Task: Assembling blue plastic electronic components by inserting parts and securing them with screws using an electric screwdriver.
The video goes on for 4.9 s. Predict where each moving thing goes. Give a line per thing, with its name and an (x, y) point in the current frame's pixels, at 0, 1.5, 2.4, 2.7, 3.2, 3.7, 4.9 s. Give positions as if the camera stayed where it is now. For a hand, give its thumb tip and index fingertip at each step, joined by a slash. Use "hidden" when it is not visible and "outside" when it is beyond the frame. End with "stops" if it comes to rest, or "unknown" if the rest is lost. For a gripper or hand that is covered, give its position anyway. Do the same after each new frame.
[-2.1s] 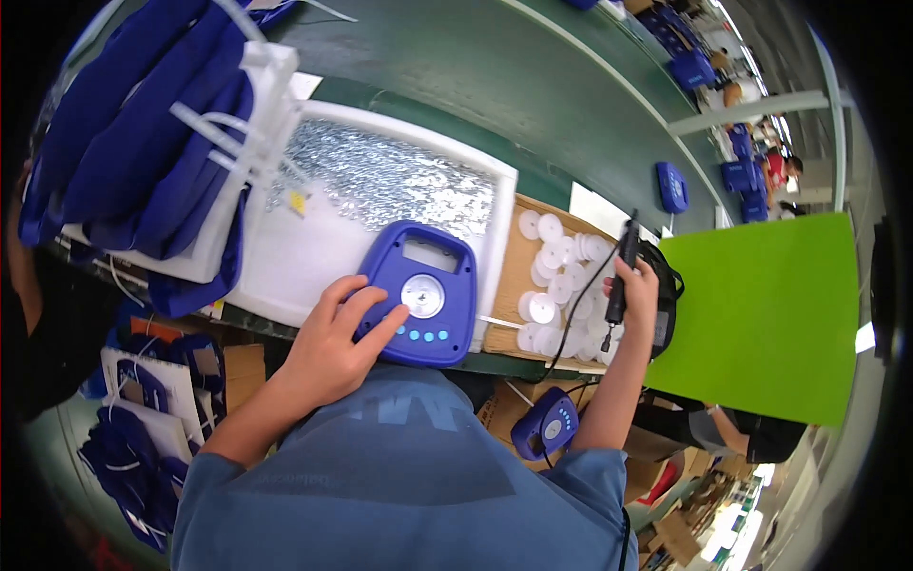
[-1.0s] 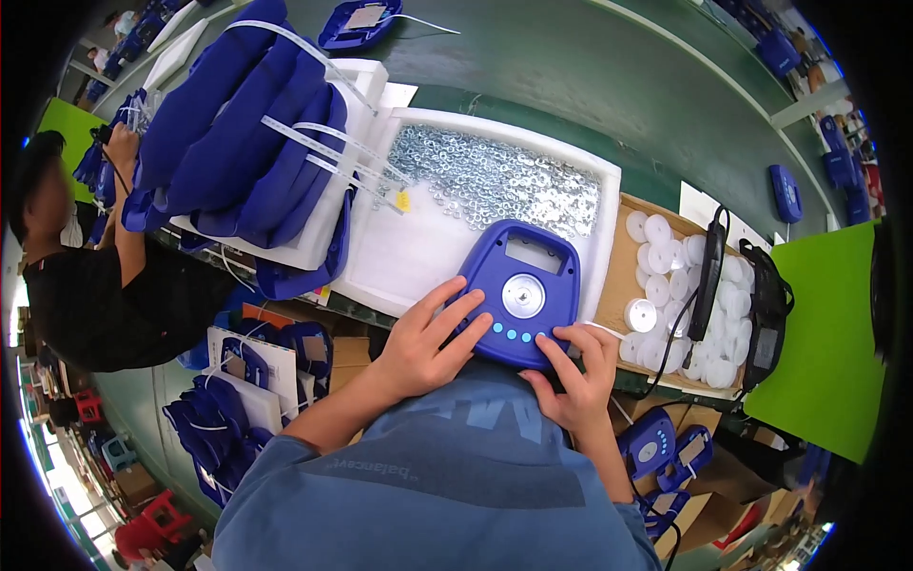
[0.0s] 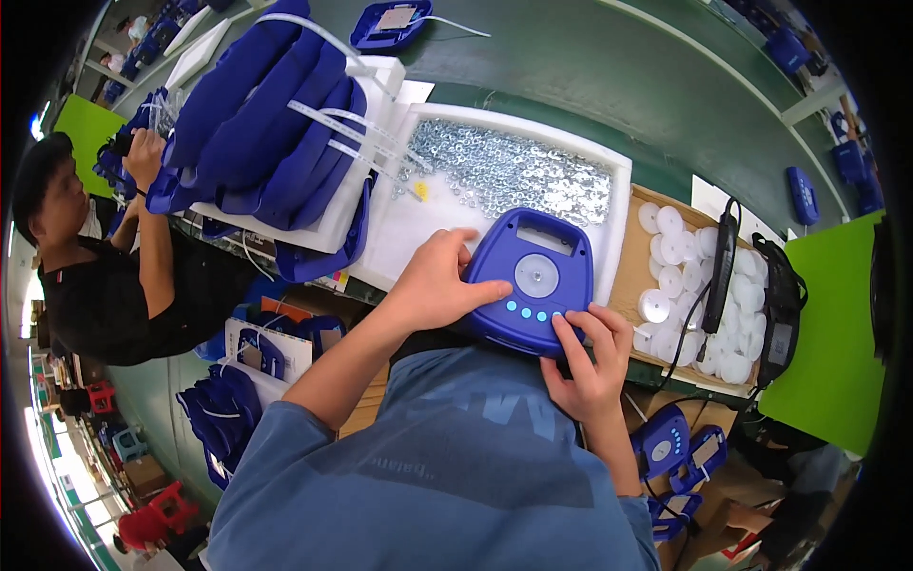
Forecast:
blue plastic housing panel: (532, 278) (598, 193) outside outside (685, 417) (620, 478) outside
left hand: (508, 297)/(465, 232) (561, 269)/(536, 144) (646, 453)/(707, 391) (675, 458)/(706, 424) (721, 403)/(729, 369) (617, 402)/(635, 388) (662, 533)/(661, 528)
right hand: (559, 356)/(558, 320) (636, 291)/(673, 217) outside outside (629, 487)/(651, 478) (540, 446)/(565, 419) (625, 563)/(630, 538)

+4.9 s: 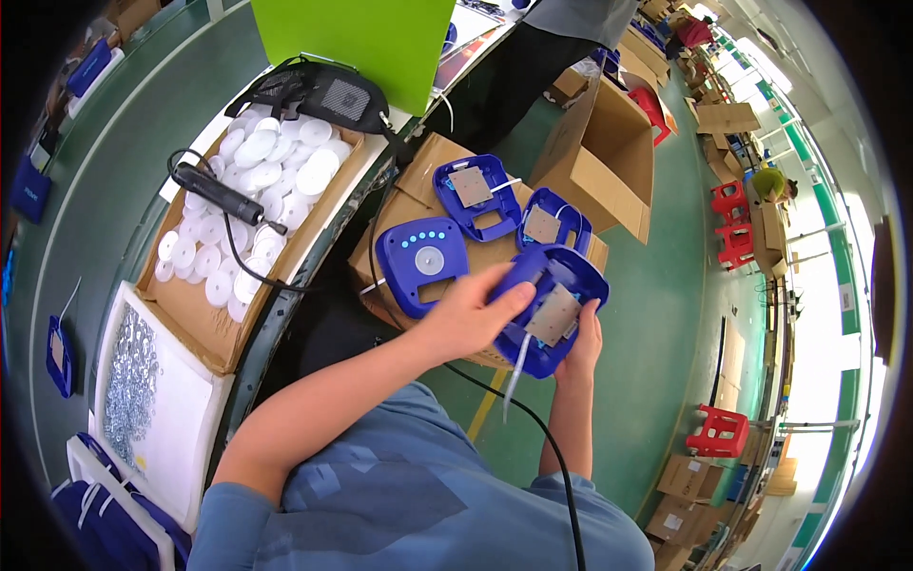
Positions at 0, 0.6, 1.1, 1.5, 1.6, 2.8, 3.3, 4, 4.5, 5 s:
blue plastic housing panel: (551, 308) (619, 276) (603, 255) (586, 261) stops
blue plastic housing panel: (60, 355) (60, 355) (60, 355) (60, 355) (60, 355) (43, 237) (102, 357) (114, 428) (191, 403) (179, 412)
blue plastic housing panel: (476, 196) (473, 198) (444, 173) (450, 182) stops
white plastic disc: hidden hidden hidden hidden hidden hidden hidden hidden (197, 228) (177, 278)
left hand: (526, 287)/(532, 276) (508, 260)/(517, 246) (477, 227)/(478, 213) (478, 268)/(470, 261) (427, 301)/(420, 287) (29, 265)/(29, 256) (26, 351)/(39, 329) (86, 348)/(87, 308) (160, 356)/(158, 343) (153, 335)/(128, 301)
right hand: (602, 302)/(573, 288) (629, 309)/(628, 309) (611, 292)/(612, 300) (544, 282)/(556, 267) (556, 281)/(557, 270) (439, 193)/(429, 183) (124, 310)/(100, 267) (178, 274)/(199, 283) (210, 241)/(197, 224) (185, 285)/(169, 249)

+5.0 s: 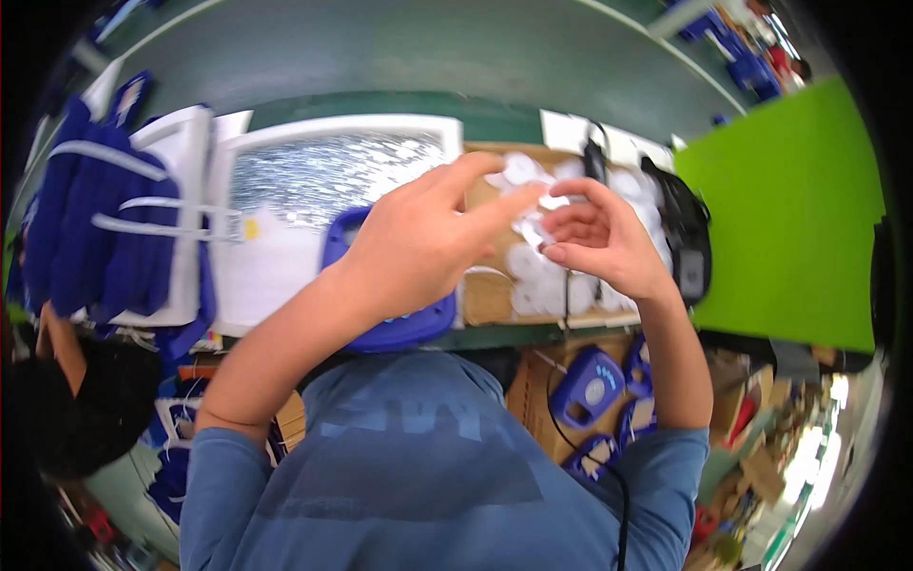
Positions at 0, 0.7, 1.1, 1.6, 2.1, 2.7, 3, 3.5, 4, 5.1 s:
white plastic disc: (536, 228) (408, 232) (416, 280) (400, 268) (394, 277) (394, 281) (393, 283) (396, 281) (398, 278) (404, 278)
small metal washer: hidden hidden hidden hidden hidden hidden hidden (435, 183) (398, 280) (404, 278)
left hand: (482, 237)/(515, 198) (395, 254)/(401, 194) (407, 313)/(402, 237) (339, 302)/(326, 272) (402, 353)/(349, 267) (389, 364)/(383, 297) (386, 360)/(383, 296) (391, 357)/(384, 295) (391, 354)/(384, 292) (400, 352)/(393, 291)
right hand: (548, 255)/(551, 197) (492, 439)/(497, 405) (447, 291)/(442, 240) (424, 296)/(408, 283) (413, 295)/(392, 226) (417, 303)/(401, 233) (460, 227)/(448, 191) (440, 183)/(437, 176) (416, 277)/(402, 272) (306, 158)/(299, 156)

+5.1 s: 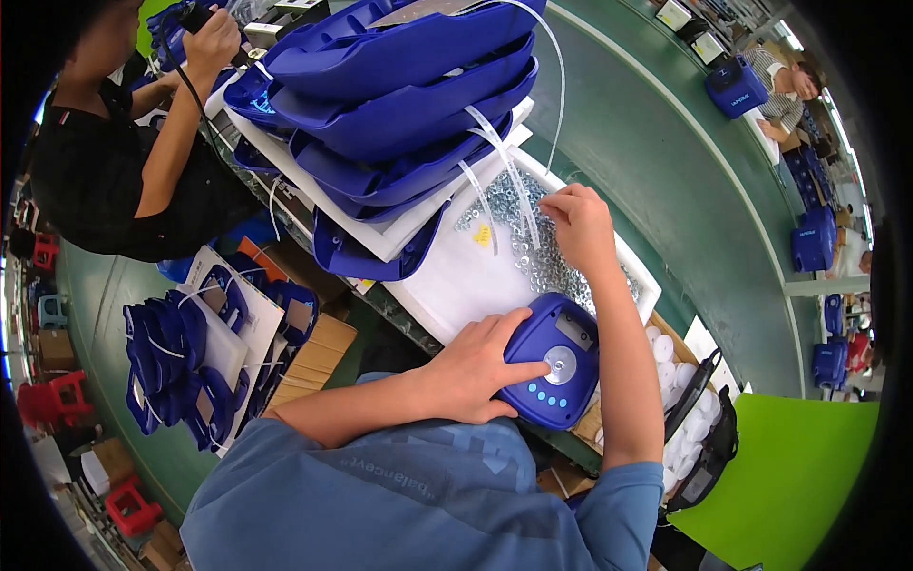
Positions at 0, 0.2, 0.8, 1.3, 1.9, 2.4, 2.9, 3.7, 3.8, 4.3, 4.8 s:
black electric screwdriver: (690, 395) (690, 395) (690, 395) (690, 395) (736, 431) (698, 402) (658, 359) (639, 358) (639, 358) (687, 391) (700, 419)
small metal nut: (541, 206) (551, 220) (555, 366) (544, 359) (544, 357) (556, 363) hidden hidden hidden (558, 363) (548, 360)
left hand: (508, 411)/(547, 370) (508, 410)/(546, 370) (502, 411)/(539, 371) (492, 407)/(534, 364) (489, 402)/(532, 362) (502, 408)/(545, 365) (507, 410)/(545, 369) (510, 411)/(548, 369) (509, 411)/(548, 368) (506, 407)/(545, 370) (495, 406)/(538, 366)
right hand: (545, 211)/(541, 204) (557, 224)/(555, 216) (564, 375)/(566, 366) (677, 424)/(685, 424) (736, 438)/(731, 416) (676, 404)/(721, 341) (621, 354)/(665, 307) (600, 361)/(644, 337) (594, 360)/(644, 330) (683, 410)/(753, 329) (694, 407)/(695, 412)

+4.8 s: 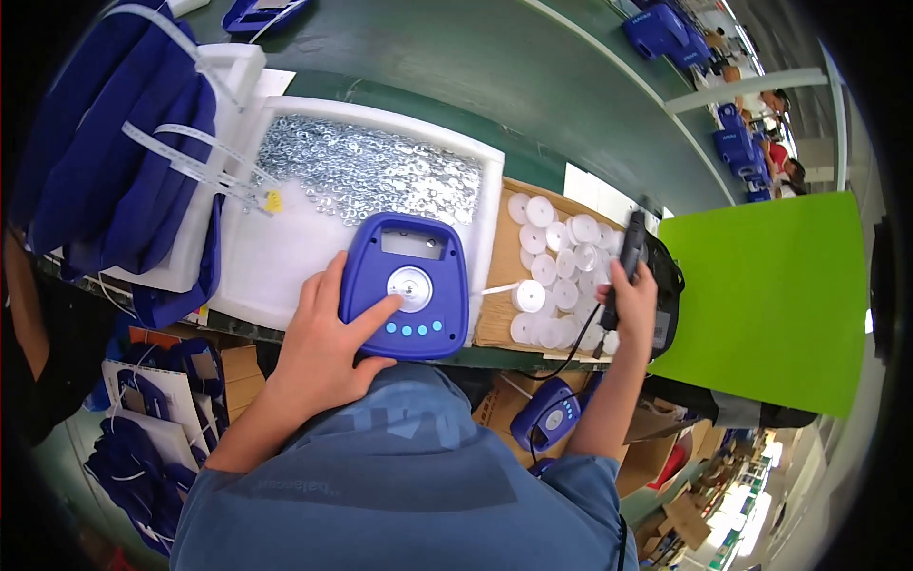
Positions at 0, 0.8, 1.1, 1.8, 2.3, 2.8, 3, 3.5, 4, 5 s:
black electric screwdriver: (625, 271) (592, 266) stops
blue plastic housing panel: (405, 285) (407, 286) (409, 286) (412, 286) (611, 331) (663, 482) (630, 445) (617, 413) (689, 409) (679, 23)
white plastic disc: (409, 288) (413, 287) (413, 287) (417, 286) (657, 311) hidden hidden hidden hidden (687, 17)
small metal nut: (409, 290) (412, 286) (413, 286) (416, 281) (526, 181) hidden hidden hidden hidden hidden
left hand: (384, 362)/(399, 302) (383, 361)/(390, 302) (356, 351)/(378, 317) (358, 343)/(383, 314) (404, 239)/(462, 213) (468, 252)/(542, 256) (480, 283)/(547, 306) (478, 321)/(553, 329) (546, 276)/(609, 261) outside
right hand: (613, 260)/(618, 263) (467, 339)/(490, 298) (432, 361)/(442, 323) (433, 359)/(445, 317) (561, 262)/(589, 244) (574, 264)/(607, 255) (576, 276)/(606, 273) (578, 306)/(607, 322) (612, 259)/(639, 262) (449, 300)/(468, 266)

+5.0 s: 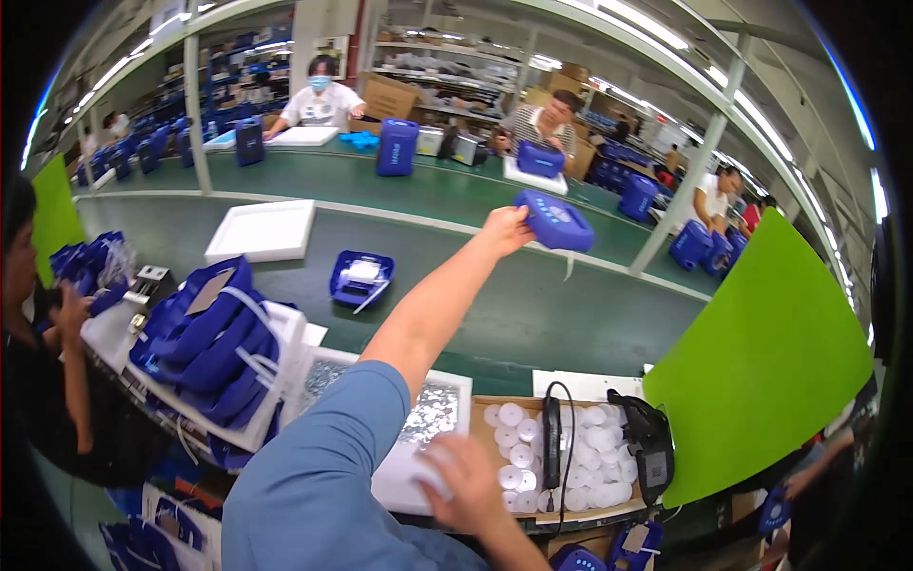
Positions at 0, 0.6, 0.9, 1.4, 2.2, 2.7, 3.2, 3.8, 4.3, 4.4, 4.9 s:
blue plastic housing panel: (555, 221) (488, 282) (501, 299) stops
blue plastic housing panel: (361, 278) (361, 278) (361, 278) (379, 292) (405, 481) (420, 448) (399, 463) (383, 465) (375, 460) (376, 460) (387, 462)
white plastic disc: (558, 213) (490, 277) (502, 294) stops
white plastic disc: hidden hidden hidden hidden hidden hidden hidden (499, 469) (411, 472) stops
left hand: (528, 206)/(532, 208) (468, 272)/(470, 269) (463, 282)/(457, 268) (426, 299)/(426, 299) (373, 488)/(390, 445) (402, 403)/(355, 345) (371, 464)/(366, 450) (386, 479)/(366, 460) (389, 479)/(369, 461) (390, 480)/(369, 460) (396, 487)/(374, 459)
right hand: (428, 475)/(430, 449) (438, 516)/(437, 503) (448, 513)/(447, 503) (447, 515)/(449, 498) (465, 501)/(469, 473) (523, 449)/(530, 427) (530, 501)/(541, 485) (501, 475)/(505, 467) (420, 488)/(413, 465) (420, 486)/(412, 459) (429, 489)/(420, 467)

